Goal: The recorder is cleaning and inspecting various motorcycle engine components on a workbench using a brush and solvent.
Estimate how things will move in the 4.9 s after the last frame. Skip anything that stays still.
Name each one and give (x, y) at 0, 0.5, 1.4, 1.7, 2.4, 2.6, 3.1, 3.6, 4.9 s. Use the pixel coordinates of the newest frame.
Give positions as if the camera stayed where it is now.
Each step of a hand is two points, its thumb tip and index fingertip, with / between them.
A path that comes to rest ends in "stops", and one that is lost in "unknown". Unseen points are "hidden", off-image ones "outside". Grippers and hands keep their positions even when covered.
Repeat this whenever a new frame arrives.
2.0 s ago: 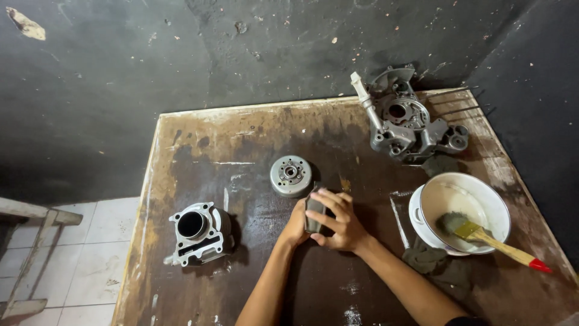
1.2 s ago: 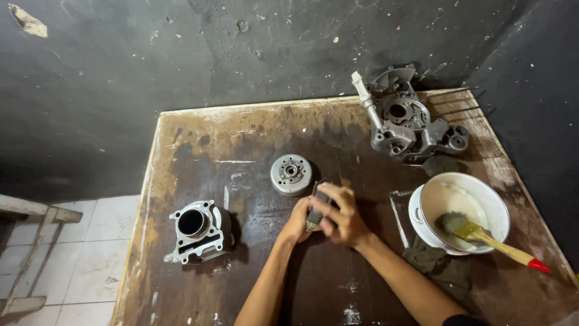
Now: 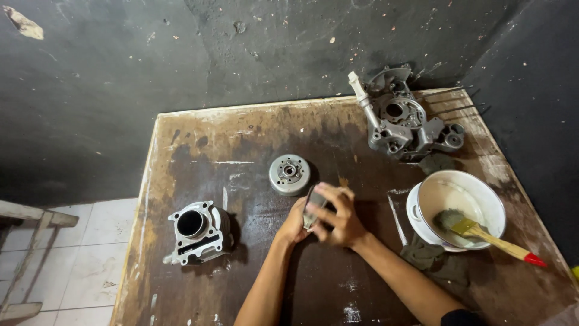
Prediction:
left hand: (309, 195)/(322, 194) (316, 196)/(325, 203) (318, 204)/(328, 207) (320, 203)/(328, 208) (316, 197)/(330, 198) (315, 197)/(327, 200) (316, 198)/(327, 198) (313, 197)/(324, 199) (320, 199)/(330, 208)
right hand: (318, 218)/(313, 198) (324, 214)/(317, 193) (324, 233)/(316, 200) (324, 232)/(314, 201) (318, 218)/(317, 193) (316, 237)/(315, 203) (321, 215)/(321, 184) (319, 223)/(317, 194) (331, 207)/(327, 180)

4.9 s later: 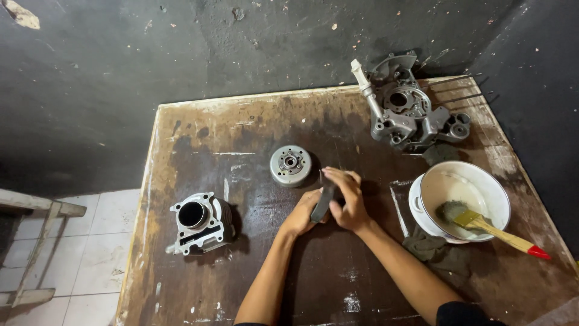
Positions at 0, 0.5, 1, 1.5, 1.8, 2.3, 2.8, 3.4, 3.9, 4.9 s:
curved grey brake shoe: (321, 204) (314, 204) (310, 206) (315, 201) (315, 204) (313, 208) (319, 203) (318, 203) (320, 202) (312, 206)
folded piece of sandpaper: (327, 182) (319, 189) (315, 194) (324, 182) (323, 192) (320, 194) (324, 189) (322, 189) (326, 178) (320, 192)
left hand: (321, 190)/(330, 199) (313, 189)/(323, 193) (309, 186)/(323, 186) (316, 191)/(322, 193) (319, 190)/(328, 192) (313, 186)/(326, 188) (318, 191)/(330, 191) (317, 189)/(330, 192) (321, 189)/(332, 197) (313, 187)/(328, 185)
right hand: (331, 198)/(328, 171) (323, 222)/(315, 194) (315, 219)/(313, 191) (321, 207)/(317, 185) (317, 222)/(311, 202) (313, 232)/(307, 212) (324, 210)/(321, 185) (329, 206)/(324, 182) (333, 194)/(325, 172) (318, 216)/(312, 198)

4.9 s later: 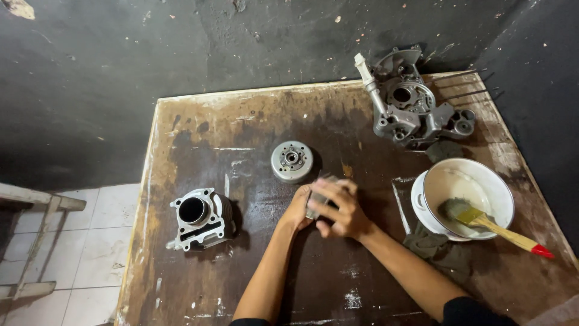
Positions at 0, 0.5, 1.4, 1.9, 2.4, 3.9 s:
folded piece of sandpaper: (322, 189) (326, 177) (327, 174) (323, 181) (322, 184) (325, 188)
left hand: (315, 184)/(330, 182) (323, 184)/(331, 189) (323, 187)/(332, 194) stops
right hand: (319, 214)/(314, 195) (330, 198)/(322, 179) (336, 190)/(326, 169) (328, 216)/(320, 182) (328, 208)/(323, 178) (334, 212)/(324, 180)

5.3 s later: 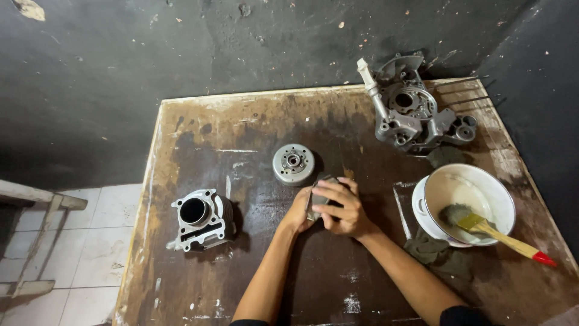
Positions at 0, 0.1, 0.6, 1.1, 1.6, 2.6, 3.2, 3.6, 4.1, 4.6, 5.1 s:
curved grey brake shoe: (315, 203) (314, 203) (315, 200) (319, 200) (316, 200) (320, 197) (323, 196) (325, 196) (322, 194) (323, 192) (327, 205)
folded piece of sandpaper: (322, 190) (321, 189) (320, 183) (323, 180) (321, 185) (380, 168) (409, 173) (428, 177) (450, 181) (344, 183) (342, 189)
left hand: (315, 187)/(328, 186) (313, 187)/(325, 187) (320, 191)/(325, 192) (320, 191)/(325, 197) (318, 189)/(325, 191) (318, 185)/(330, 195) (320, 186)/(325, 200) (326, 187)/(327, 199) (321, 188)/(325, 200) (324, 194)/(335, 199) (320, 196)/(330, 213)
right hand: (322, 217)/(315, 212) (323, 212)/(316, 207) (327, 205)/(318, 190) (334, 187)/(322, 185) (335, 192)/(320, 182) (381, 170)/(380, 161) (466, 191)/(461, 191) (447, 209)/(439, 201) (440, 186)/(448, 186) (344, 176)/(338, 167) (337, 185)/(333, 193)

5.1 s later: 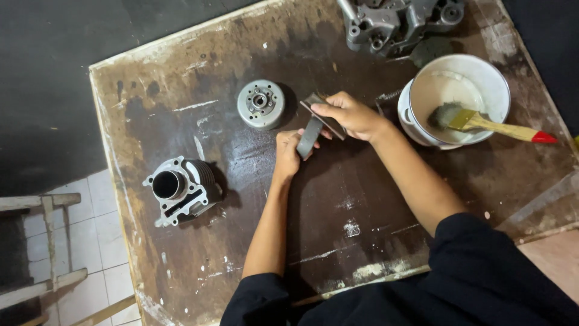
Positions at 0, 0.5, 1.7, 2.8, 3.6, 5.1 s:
curved grey brake shoe: (309, 137) (300, 138) (298, 140) (302, 141) (297, 139) (297, 139)
folded piece of sandpaper: (323, 115) (321, 124) (316, 124) (316, 123) stops
left hand: (299, 129)/(315, 145) (283, 125)/(300, 142) (276, 125)/(293, 143) (281, 128)/(294, 142) (275, 125)/(293, 144) (274, 126)/(292, 143)

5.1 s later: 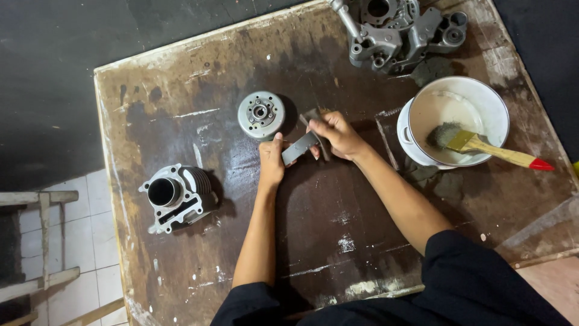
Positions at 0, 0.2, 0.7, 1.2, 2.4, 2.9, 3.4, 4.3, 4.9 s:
curved grey brake shoe: (299, 148) (298, 146) (293, 145) (303, 137) (320, 123) (306, 123) (302, 127) (303, 122) (304, 119)
folded piece of sandpaper: (316, 131) (315, 132) (337, 99) (460, 89) (455, 86) (340, 135) (330, 139) stops
left hand: (277, 134)/(295, 152) (277, 133)/(297, 149) (267, 132)/(293, 150) (290, 132)/(299, 146) (313, 121)/(325, 120) (308, 128)/(307, 124) (302, 131)/(305, 126) (305, 125)/(307, 121) (305, 122)/(306, 119)
right hand: (314, 121)/(310, 131) (312, 124)/(308, 132) (347, 84)/(332, 96) (461, 89)/(481, 70) (457, 95)/(468, 104) (336, 152)/(336, 140) (335, 150)/(330, 135) (327, 157)/(332, 131) (324, 161)/(333, 130)

